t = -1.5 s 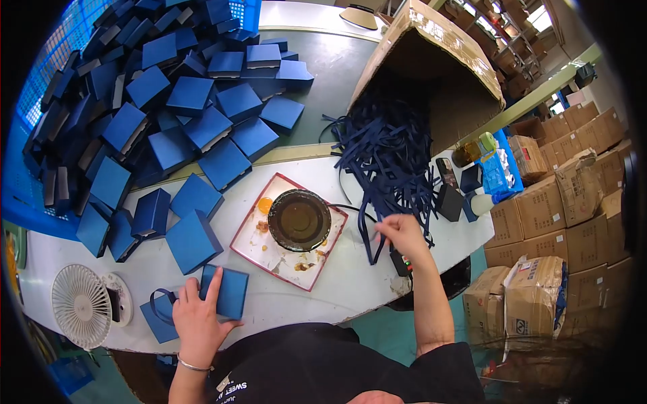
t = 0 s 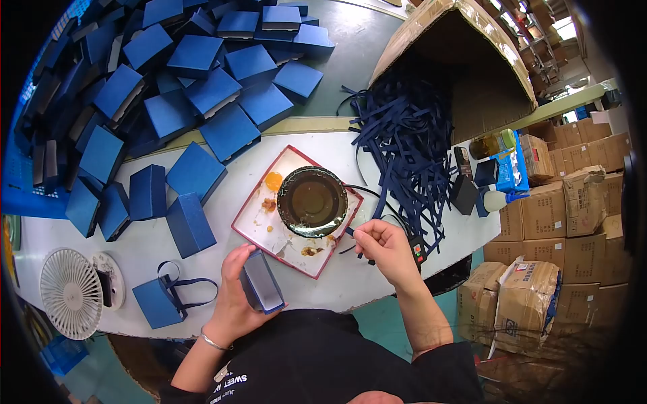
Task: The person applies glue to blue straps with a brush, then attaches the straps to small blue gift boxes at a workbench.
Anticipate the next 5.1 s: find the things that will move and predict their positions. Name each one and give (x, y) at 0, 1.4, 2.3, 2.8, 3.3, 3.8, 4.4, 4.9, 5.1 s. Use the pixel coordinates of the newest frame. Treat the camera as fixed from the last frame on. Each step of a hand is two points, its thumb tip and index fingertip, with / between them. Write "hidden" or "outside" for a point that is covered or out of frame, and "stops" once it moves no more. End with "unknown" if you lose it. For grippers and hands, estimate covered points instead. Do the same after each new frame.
small blue gift box: (261, 282) (264, 278) (271, 286) (277, 287) (272, 284) (265, 284) (270, 286) (276, 280) (276, 279)
navy ribbon strap: (354, 236) (342, 245) (324, 298) (324, 301) (325, 294) (362, 279) (347, 279) (340, 266) (339, 266)
left hand: (280, 303)/(250, 250) (288, 301)/(251, 246) (293, 307)/(296, 283) (299, 310)/(301, 284) (291, 304)/(282, 262) (280, 301)/(268, 263) (284, 303)/(278, 271) (286, 299)/(280, 263) (286, 298)/(280, 263)
right hand: (355, 234)/(354, 238) (346, 236)/(350, 244) (303, 303)/(317, 296) (301, 301)/(317, 299) (320, 306)/(324, 291) (414, 274)/(414, 267) (374, 239)/(366, 243) (343, 227)/(350, 235) (341, 224)/(350, 234)

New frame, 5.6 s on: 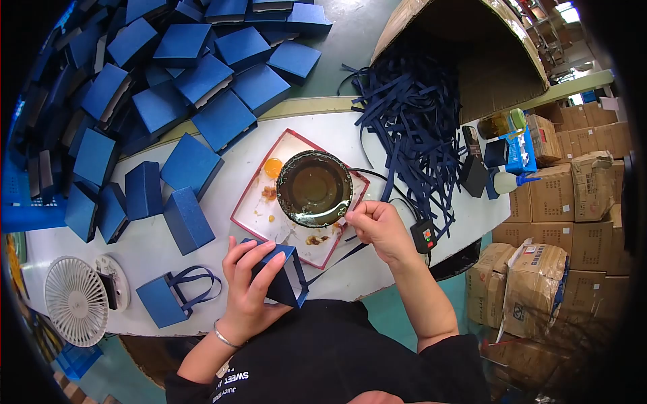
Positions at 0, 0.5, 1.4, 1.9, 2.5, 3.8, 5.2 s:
small blue gift box: (279, 274) (286, 280) (291, 290) (294, 296) (232, 279) (256, 282) (273, 279)
navy ribbon strap: (346, 257) (342, 279) (332, 285) (327, 290) (230, 239) hidden hidden
navy ribbon strap: hidden hidden hidden hidden hidden (376, 254) (346, 261)
left hand: (293, 294)/(285, 257) (299, 299)/(286, 259) (306, 312)/(307, 285) (309, 317)/(304, 283) (251, 290)/(203, 275) (281, 310)/(253, 252) (301, 296)/(264, 246)
right hand: (346, 214)/(354, 223) (340, 257)/(347, 259) (312, 285)/(323, 280) (310, 290)/(317, 271) (403, 223)/(405, 228) (359, 223)/(356, 228) (345, 266)/(347, 268)

